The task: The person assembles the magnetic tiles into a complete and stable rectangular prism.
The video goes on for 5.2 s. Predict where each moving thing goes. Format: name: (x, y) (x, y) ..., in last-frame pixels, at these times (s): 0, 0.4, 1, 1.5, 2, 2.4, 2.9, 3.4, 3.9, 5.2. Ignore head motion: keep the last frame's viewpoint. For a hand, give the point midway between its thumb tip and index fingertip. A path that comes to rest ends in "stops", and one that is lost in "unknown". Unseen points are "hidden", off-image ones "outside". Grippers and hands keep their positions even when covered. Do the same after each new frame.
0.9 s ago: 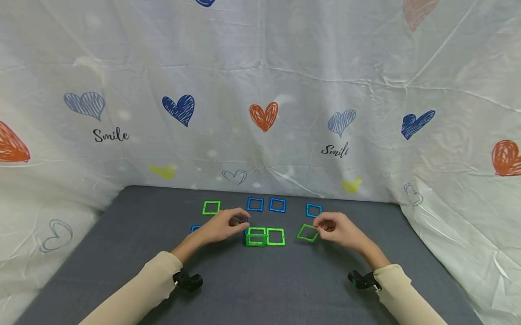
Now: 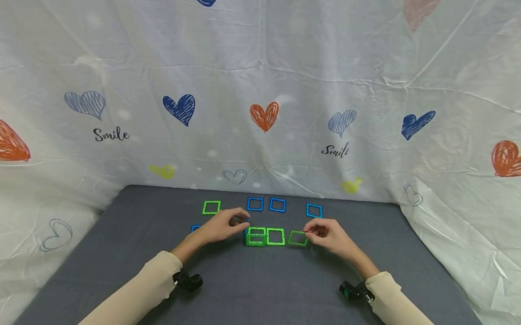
red and green square magnetic tile: (299, 238) (293, 241) (281, 243) (277, 242) stops
left hand: (248, 223) (247, 222) (247, 223) (247, 222) (248, 222) (248, 222) (248, 223) (248, 222) (248, 222) (237, 236)
right hand: (304, 235) (299, 237) (287, 239) (282, 238) (281, 238) (280, 238) (279, 238) (267, 238) (262, 238) (282, 229)

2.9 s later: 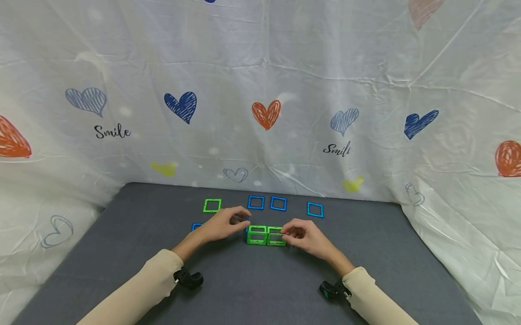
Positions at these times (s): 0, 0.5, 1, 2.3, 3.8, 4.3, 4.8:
red and green square magnetic tile: (277, 239) (277, 240) (276, 240) (277, 242) (267, 252) (257, 249) (257, 250)
left hand: (249, 221) (249, 221) (249, 220) (238, 234) (247, 225) (250, 219) (246, 243)
right hand: (280, 237) (268, 237) (263, 237) (283, 228) (285, 254) (279, 261) (271, 223)

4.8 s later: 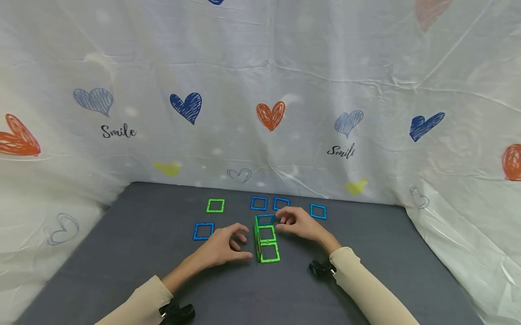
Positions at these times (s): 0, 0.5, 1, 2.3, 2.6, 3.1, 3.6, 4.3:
red and green square magnetic tile: (260, 251) (260, 250) (262, 226) (270, 218) stops
green and blue magnetic tile assembly: (267, 240) (269, 239) (278, 231) stops
left hand: (249, 244) (257, 244) (254, 228) (242, 223) (224, 226) (200, 228) (200, 234) (197, 237)
right hand: (274, 224) (272, 223) (291, 233) (294, 243) stops

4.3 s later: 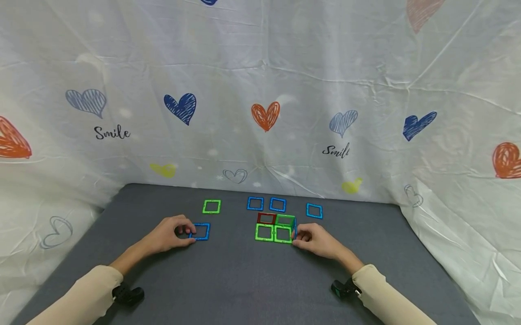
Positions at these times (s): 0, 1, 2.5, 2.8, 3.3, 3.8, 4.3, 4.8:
blue and orange square magnetic tile: (199, 231) (200, 226) (230, 224) (237, 225) (249, 230) (257, 234) (268, 236) (279, 240)
left hand: (193, 238) (193, 233) (222, 221) (230, 221) (243, 225) (251, 229) (264, 231) (274, 234)

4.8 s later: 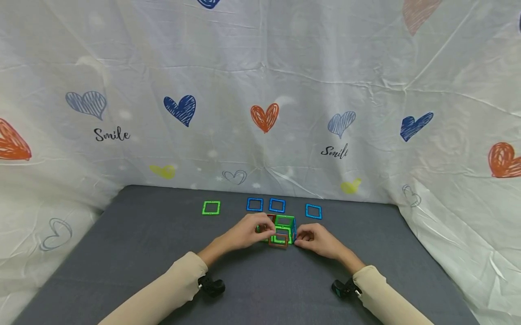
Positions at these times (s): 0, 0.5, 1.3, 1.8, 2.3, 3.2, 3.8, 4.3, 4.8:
left hand: (273, 235) (279, 236) (280, 235) (278, 238) (279, 238) (275, 236) (244, 236) (222, 233) (212, 222)

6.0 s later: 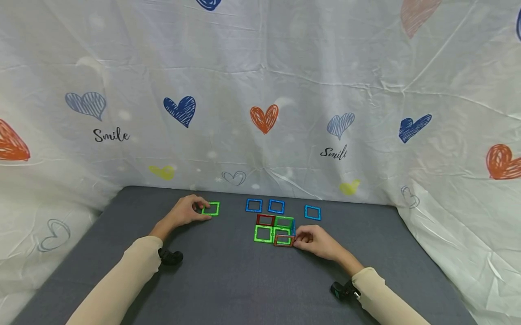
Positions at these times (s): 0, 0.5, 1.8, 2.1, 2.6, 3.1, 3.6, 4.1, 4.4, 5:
green square magnetic tile: (210, 209) (211, 209) (205, 203) (203, 203) (200, 211) (204, 211) (205, 216) (210, 222) (214, 224) (225, 233)
left hand: (208, 213) (207, 215) (200, 209) (197, 208) (195, 208) (197, 208) (200, 212) (206, 218) (210, 221) (222, 230)

